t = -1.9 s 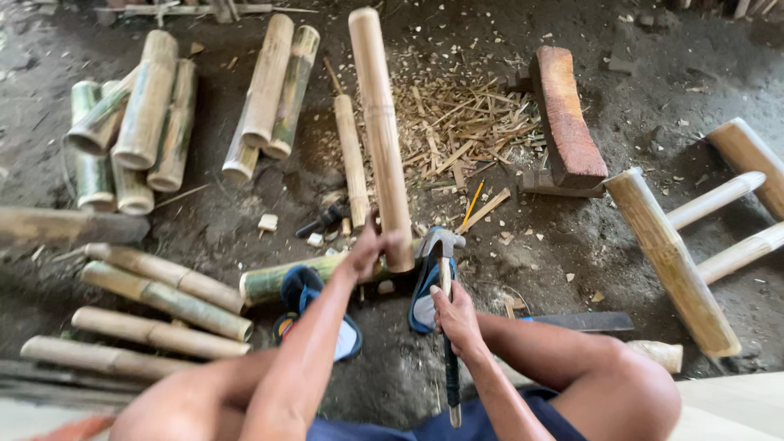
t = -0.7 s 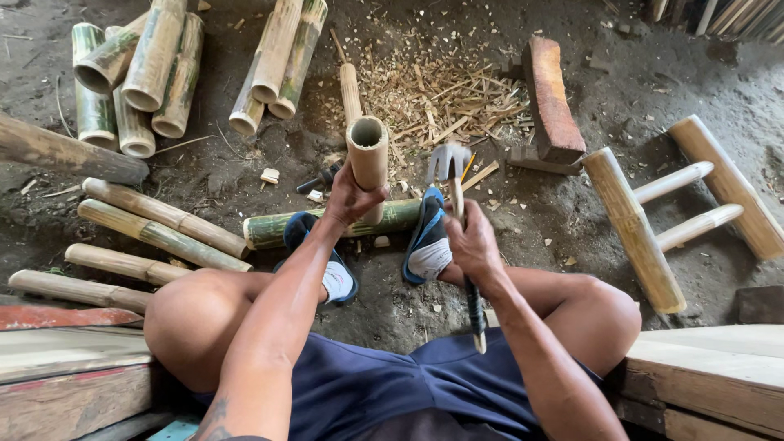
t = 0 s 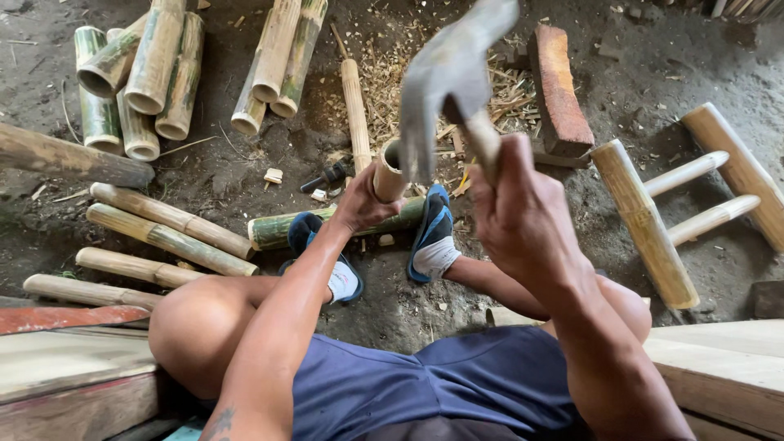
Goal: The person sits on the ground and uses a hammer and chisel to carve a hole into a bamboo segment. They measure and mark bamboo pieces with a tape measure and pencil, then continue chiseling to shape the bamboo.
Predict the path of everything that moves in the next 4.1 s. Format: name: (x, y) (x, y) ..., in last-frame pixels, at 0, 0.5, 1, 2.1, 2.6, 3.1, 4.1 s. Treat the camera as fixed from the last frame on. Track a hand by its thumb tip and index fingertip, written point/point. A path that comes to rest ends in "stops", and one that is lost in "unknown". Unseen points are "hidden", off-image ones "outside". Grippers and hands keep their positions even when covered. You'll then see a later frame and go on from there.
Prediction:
pale shaved bamboo tube: (388, 181) (386, 158) (369, 155) (383, 135) (383, 134) (385, 137) (391, 232)
claw hammer: (496, 165) (458, 211) (412, 300) (424, 309) stops
yellow pencil: (464, 179) (464, 179) (464, 179) (389, 238) (368, 222) (389, 219) (403, 200)
left hand: (402, 209)/(396, 166) (409, 174)/(391, 140) (393, 154)/(366, 133) (411, 141)/(383, 114) (409, 139)/(382, 109) (411, 141)/(380, 110) (422, 259)/(397, 228)
right hand: (470, 177)/(486, 177) (443, 205)/(449, 202) (405, 264)/(412, 271) (382, 252)/(380, 242) (365, 242)/(369, 237) (383, 237)/(384, 235) (395, 215)/(397, 217)

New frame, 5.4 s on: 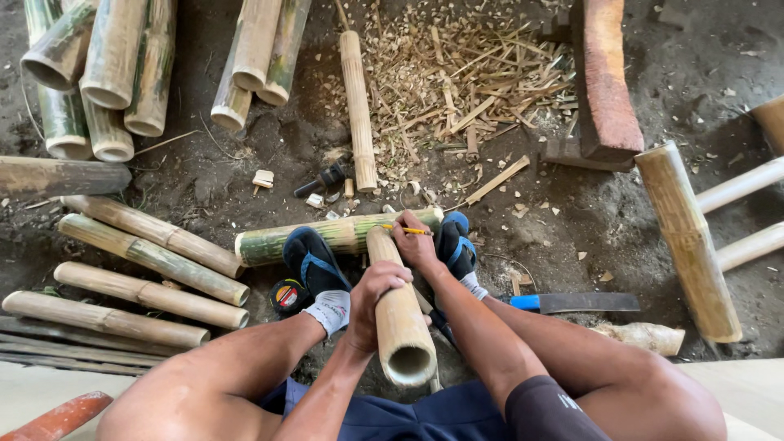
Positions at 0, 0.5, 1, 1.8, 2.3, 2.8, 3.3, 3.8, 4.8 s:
pale shaved bamboo tube: (396, 300) (386, 225) (338, 170) (418, 104) (421, 117) stops
claw hammer: (429, 312) (429, 312) (429, 312) (429, 312) (429, 312) (417, 302) (432, 249) (407, 221) (409, 232)
yellow pencil: (405, 229) (448, 237) (457, 233) (435, 157) (446, 151) (437, 181) stops
black-handled chisel: (321, 183) (321, 183) (319, 177) (315, 169) (328, 148) (355, 190) (366, 192) (360, 202) (362, 215)
left hand: (435, 319)/(398, 285) (416, 227)/(393, 197) (360, 163)/(357, 154) (328, 189)/(314, 162) (347, 165)/(327, 142) (376, 195)/(368, 180) (384, 204)/(380, 188) (382, 207)/(377, 187) (383, 213)/(380, 207)
right hand: (395, 223)/(398, 224) (424, 229)/(423, 234) (445, 217)/(440, 215) (424, 164)/(442, 151) (446, 173)/(443, 147) (401, 295)/(413, 282) (413, 233)/(422, 218) (399, 210)/(402, 203) (393, 217)/(396, 211)

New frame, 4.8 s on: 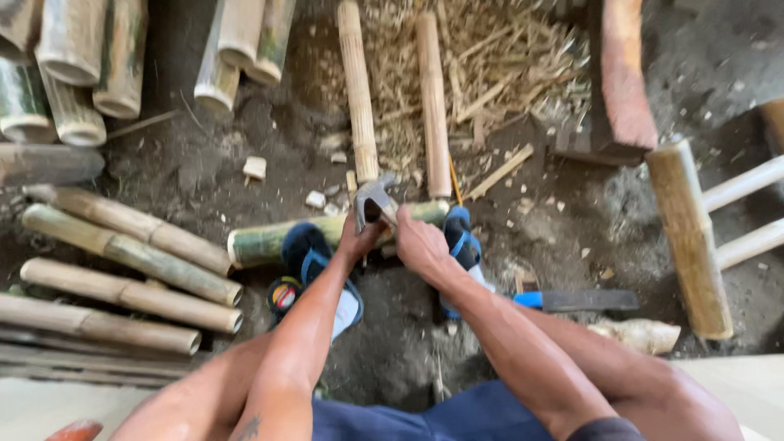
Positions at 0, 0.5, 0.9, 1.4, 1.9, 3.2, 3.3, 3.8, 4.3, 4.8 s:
claw hammer: (419, 241) (421, 242) (426, 234) (411, 223) (417, 233) (413, 230) (417, 232) (415, 227) (426, 242) (453, 243)
black-handled chisel: (368, 220) (368, 218) (360, 216) (356, 220) (351, 221) (350, 228) (346, 229) (361, 224) (372, 232) (359, 198)
left hand: (388, 216)/(384, 208) (391, 216)/(380, 197) (383, 214)/(370, 197) (379, 217)/(372, 206) (377, 221)/(367, 214) (375, 220)/(364, 211) (367, 218)/(355, 212) (379, 220)/(370, 215) (390, 231)/(379, 223) (378, 194)/(355, 183)
right hand: (403, 226)/(407, 219) (410, 234)/(414, 222) (412, 225)/(417, 219) (398, 218)/(402, 216) (401, 230)/(408, 219) (396, 224)/(400, 217) (400, 225)/(405, 217) (391, 218)/(394, 215) (403, 230)/(406, 223) (439, 234)/(439, 226)

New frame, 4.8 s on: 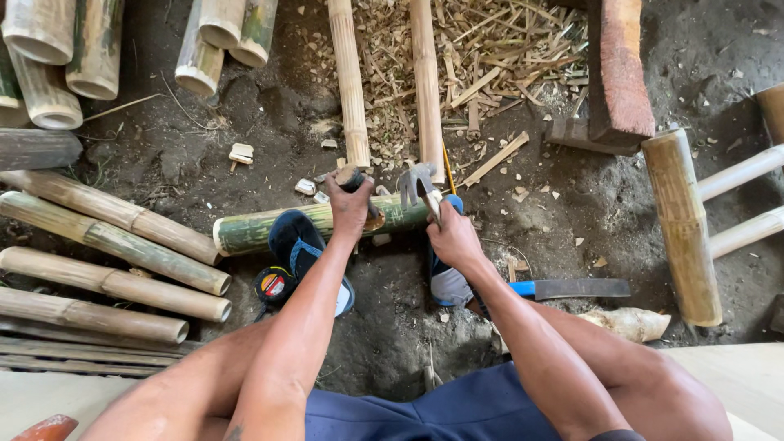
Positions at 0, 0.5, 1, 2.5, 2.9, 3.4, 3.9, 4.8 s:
claw hammer: (450, 233) (445, 223) (428, 211) (438, 228) (436, 230) (433, 224) (433, 226) (436, 233)
black-handled chisel: (353, 186) (360, 198) (369, 201) (369, 200) (375, 207) (374, 207) (377, 207) (382, 204)
left hand: (373, 183)/(348, 171) (382, 195)/(372, 187) (393, 199)/(383, 186) (395, 202)/(382, 185) (402, 209)/(395, 193) (396, 214)/(392, 201) (392, 210)/(385, 192) (403, 214)/(397, 181)
right hand: (435, 224)/(436, 215) (431, 213)/(432, 204) (411, 198)/(417, 194) (427, 220)/(433, 209) (425, 223)/(431, 215) (421, 217)/(426, 207) (421, 224)/(428, 206) (424, 228)/(431, 217)

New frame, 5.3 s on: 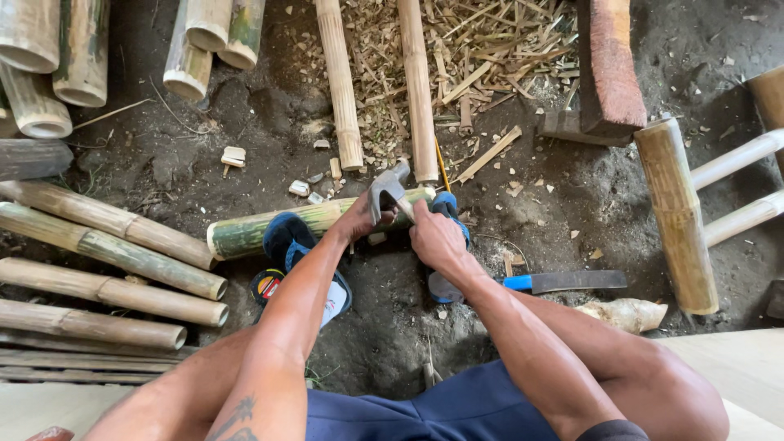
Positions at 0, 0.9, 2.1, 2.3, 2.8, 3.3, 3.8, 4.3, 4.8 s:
claw hammer: (429, 232) (422, 221) (413, 217) (421, 247) (442, 262) (438, 285) (430, 291) (428, 291) (419, 299)
black-handled chisel: (377, 203) (338, 204) (364, 210) (369, 228) (356, 168) (375, 242) (375, 243) (376, 243) (377, 248)
left hand: (396, 216)/(398, 190) (355, 200)/(339, 184) (381, 211)/(373, 199) (378, 219)/(368, 210) (383, 180)/(366, 164) (378, 254)/(394, 248) (383, 259)/(397, 246) (381, 261)/(394, 242) (377, 256)/(385, 247)
right hand: (419, 225)/(424, 213) (408, 215)/(415, 203) (397, 214)/(402, 204) (405, 237)/(412, 224) (421, 245)/(435, 241) (417, 265)/(428, 261) (411, 272)/(416, 268) (407, 273)/(415, 272) (392, 279)/(404, 277)

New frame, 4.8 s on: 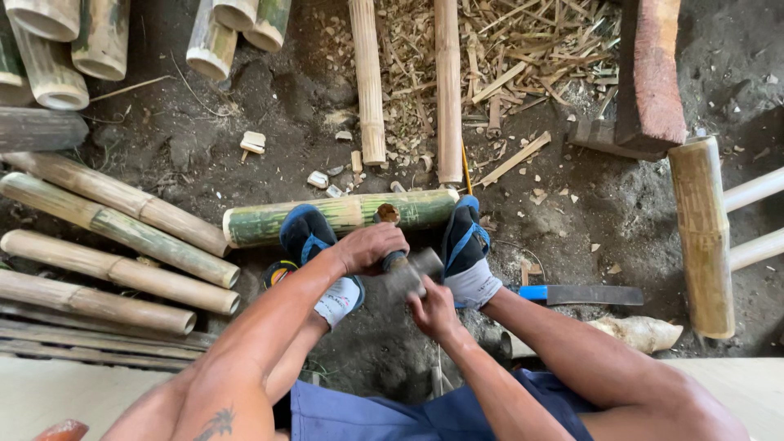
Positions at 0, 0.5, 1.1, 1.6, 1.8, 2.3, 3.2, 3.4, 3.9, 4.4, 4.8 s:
claw hammer: (431, 306) (426, 319) (426, 306) (424, 307) (422, 306) (417, 298) (415, 307) (414, 300) (416, 305) (431, 311) (431, 314)
black-handled chisel: (392, 251) (381, 249) (383, 242) (379, 248) (378, 249) (379, 240) (372, 249) (371, 245) (386, 207) (389, 244) (392, 251)
left hand: (391, 259)/(401, 251) (377, 261)/(394, 248) (382, 253)/(396, 247) (379, 256)/(396, 247) (364, 267)/(392, 247) (375, 258)/(394, 240) (372, 248)/(389, 247) (369, 243)/(389, 243) (400, 221)/(403, 189) (386, 252)/(410, 252) (397, 260)/(413, 257)
right hand: (405, 284)/(417, 282) (400, 299)/(415, 298) (398, 291)/(416, 291) (396, 297)/(412, 294) (394, 293)/(409, 289) (389, 292)/(405, 284) (384, 298)/(404, 293) (382, 288)/(403, 286) (387, 295)/(406, 293) (402, 295)/(422, 296) (403, 301)/(423, 299)

